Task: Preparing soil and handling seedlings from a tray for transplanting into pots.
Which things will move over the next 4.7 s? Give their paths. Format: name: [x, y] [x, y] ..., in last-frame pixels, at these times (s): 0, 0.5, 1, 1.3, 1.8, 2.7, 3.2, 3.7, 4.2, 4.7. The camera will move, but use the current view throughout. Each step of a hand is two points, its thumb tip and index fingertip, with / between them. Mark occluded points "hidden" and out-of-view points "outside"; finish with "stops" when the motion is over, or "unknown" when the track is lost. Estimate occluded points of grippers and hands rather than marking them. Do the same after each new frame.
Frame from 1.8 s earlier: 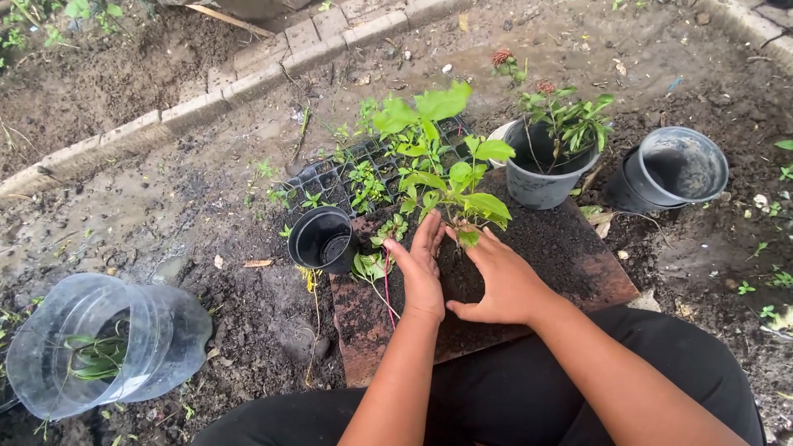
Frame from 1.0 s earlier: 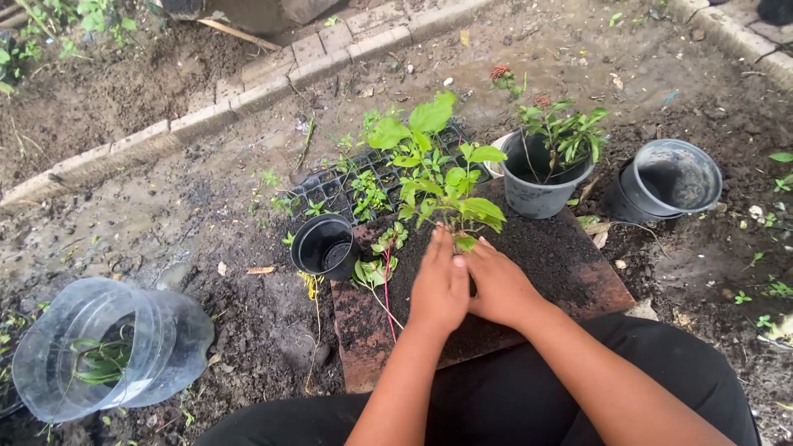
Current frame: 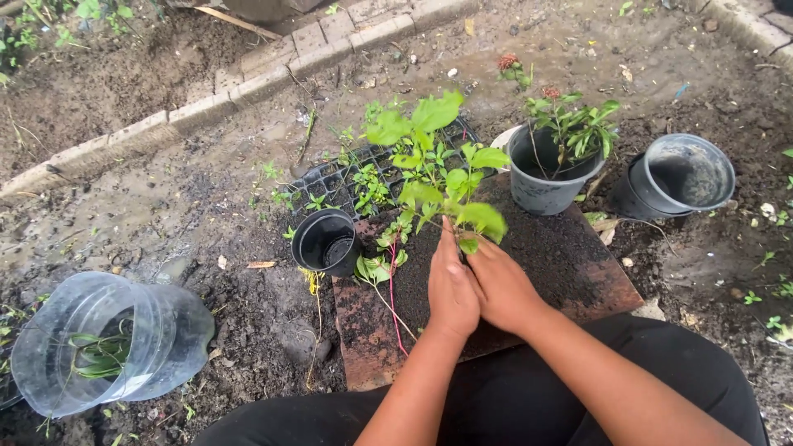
red-stemmed leafy cutting: [390, 260] [390, 260] [390, 260] [390, 260] [425, 272] [415, 271] [417, 219] [280, 206] [293, 203] [316, 204]
mound of dark potting soil: [477, 291] [475, 288] [466, 289] [463, 285] [456, 281] stops
left hand: [443, 265]/[444, 218] [465, 253]/[451, 230] [422, 233]/[413, 226] [415, 248]/[392, 247] [401, 284]/[367, 262] [391, 285]/[373, 247] [365, 236]/[309, 165] [293, 209]/[277, 196] [316, 220]/[286, 202] [322, 230]/[305, 208]
right hand: [466, 266]/[453, 239] [461, 273]/[455, 237] [495, 230]/[478, 210] [492, 233]/[477, 220] [495, 234]/[480, 222] [491, 241]/[479, 225] [491, 246]/[481, 230] [485, 248]/[474, 231] [482, 252]/[472, 232] [480, 253]/[472, 230]

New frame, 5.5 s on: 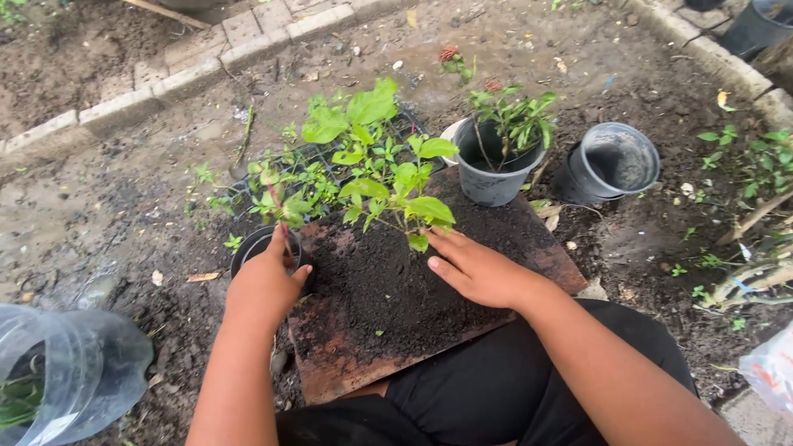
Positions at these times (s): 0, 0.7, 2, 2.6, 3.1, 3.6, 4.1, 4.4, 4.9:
small black plastic pot: [268, 256] [245, 265] [252, 296] [238, 300] stops
red-stemmed leafy cutting: [278, 206] [278, 202] [260, 251] [254, 247] stops
mound of dark potting soil: [406, 280] [406, 280] [406, 280] [413, 284] [425, 292] [438, 297] [410, 288] [415, 295] [429, 296]
left hand: [304, 267]/[273, 229] [277, 274]/[270, 231] [252, 304]/[234, 302] [354, 258]/[322, 247] [379, 276]/[369, 242] [412, 279]/[401, 243] [335, 219]/[338, 204] [354, 238]/[389, 232] [387, 258]/[389, 230]
right hand: [430, 255]/[423, 231] [430, 256]/[423, 232] [428, 254]/[415, 232] [431, 257]/[425, 230] [430, 271]/[426, 235] [429, 278]/[421, 238] [423, 260]/[415, 239] [429, 260]/[416, 238] [426, 285]/[432, 261]

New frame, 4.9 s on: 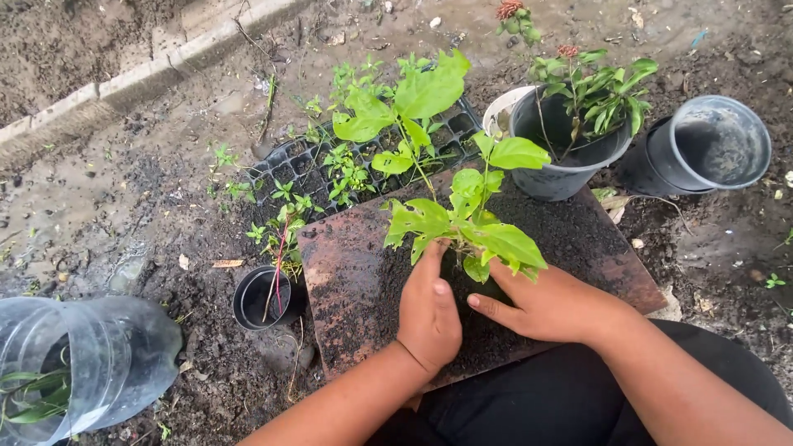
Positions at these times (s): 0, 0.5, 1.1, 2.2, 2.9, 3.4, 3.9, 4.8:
mound of dark potting soil: [477, 307] [456, 302] [469, 302] [473, 300] [480, 304] [478, 306] [486, 307] [474, 303]
left hand: [443, 281]/[440, 240] [408, 202]/[409, 173] [433, 267]/[448, 238] [495, 340]/[454, 246] [476, 299]/[447, 240] [466, 291]/[449, 239] [462, 286]/[450, 237] [480, 301]/[451, 247]
right hand: [480, 304]/[486, 273] [483, 298]/[466, 254] [483, 307]/[463, 246] [506, 321]/[479, 245] [478, 336]/[467, 249] [473, 344]/[464, 242] [492, 255]/[501, 226] [479, 314]/[462, 255]

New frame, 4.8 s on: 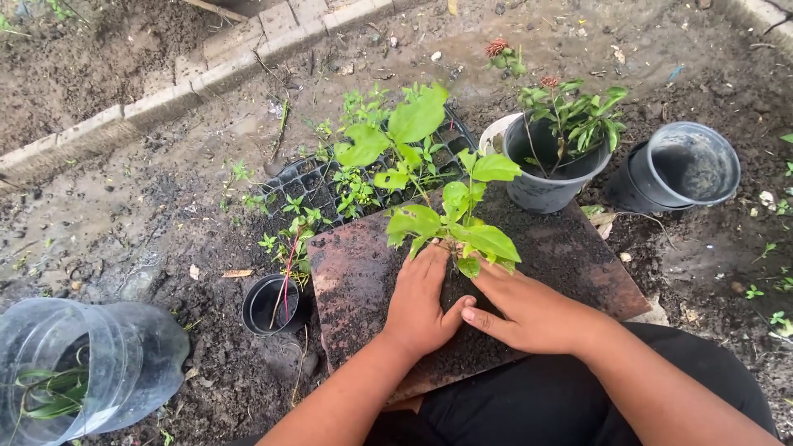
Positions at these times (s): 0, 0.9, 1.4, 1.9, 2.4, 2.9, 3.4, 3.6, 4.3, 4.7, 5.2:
left hand: [475, 299]/[448, 252] [416, 265]/[443, 229] [443, 277]/[446, 234] [409, 262]/[406, 238] [433, 371]/[423, 249] [417, 352]/[423, 245] [430, 314]/[391, 253] [412, 258]/[384, 249] [455, 293]/[431, 236] [451, 277]/[445, 244] [455, 263]/[443, 229]
right hand: [473, 310]/[458, 257] [493, 250]/[465, 234] [486, 283]/[455, 256] [480, 336]/[485, 231] [541, 347]/[514, 245] [548, 303]/[517, 243] [519, 287]/[514, 232] [500, 272]/[504, 244] [482, 296]/[454, 240] [464, 319]/[467, 251] [478, 303]/[489, 243]

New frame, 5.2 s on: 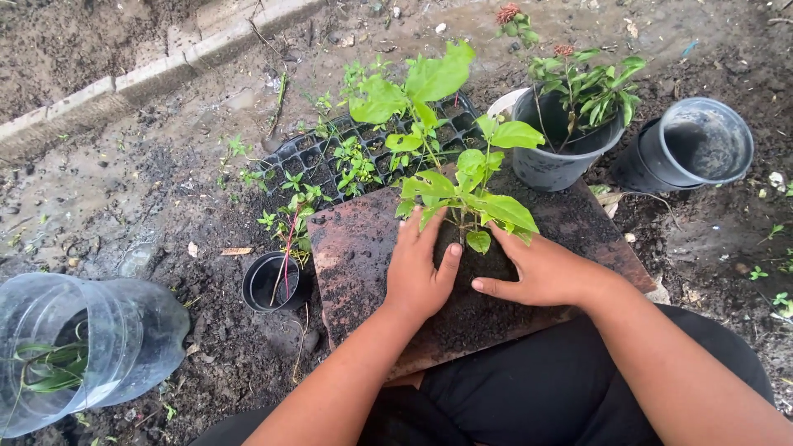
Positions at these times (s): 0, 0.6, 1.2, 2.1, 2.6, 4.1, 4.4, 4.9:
left hand: [458, 242]/[445, 208] [422, 225]/[430, 206] [442, 233]/[453, 213] [428, 221]/[431, 207] [405, 227]/[445, 203] [435, 236]/[460, 227] [433, 233]/[452, 217] [433, 247]/[435, 238]
right hand: [481, 283]/[493, 223] [494, 215]/[489, 204] [497, 224]/[475, 222] [490, 210]/[484, 208] [530, 218]/[488, 228] [500, 212]/[479, 229] [510, 209]/[506, 245] [508, 207]/[504, 245]

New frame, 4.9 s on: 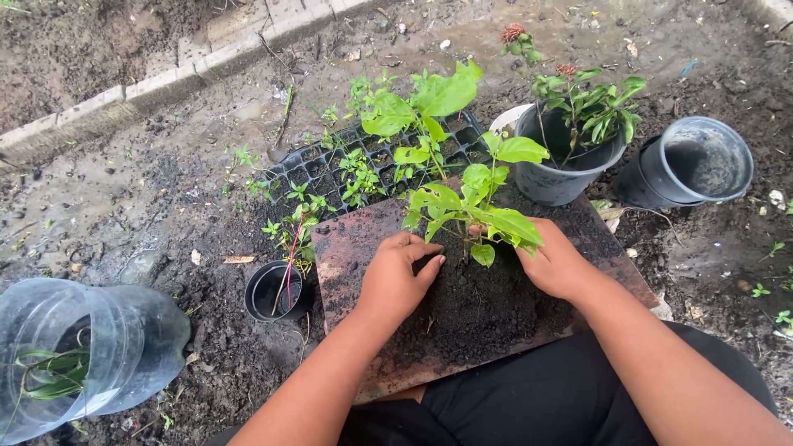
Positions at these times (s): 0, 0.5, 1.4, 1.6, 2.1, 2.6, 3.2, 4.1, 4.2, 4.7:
left hand: [435, 256]/[438, 247] [443, 235]/[444, 230] [462, 237]/[455, 219] [459, 237]/[455, 220] [458, 236]/[458, 225] [461, 238]/[460, 231] [202, 180]/[219, 173] [164, 204]/[210, 192] [160, 207]/[204, 193] [203, 195]/[236, 188]
right hand: [510, 218]/[506, 255] [500, 234]/[488, 242] [491, 231]/[483, 226] [493, 230]/[484, 223] [492, 236]/[485, 218] [490, 235]/[483, 226] [494, 234]/[489, 222] [501, 224]/[505, 202] [504, 223]/[506, 203] [502, 230]/[504, 208]

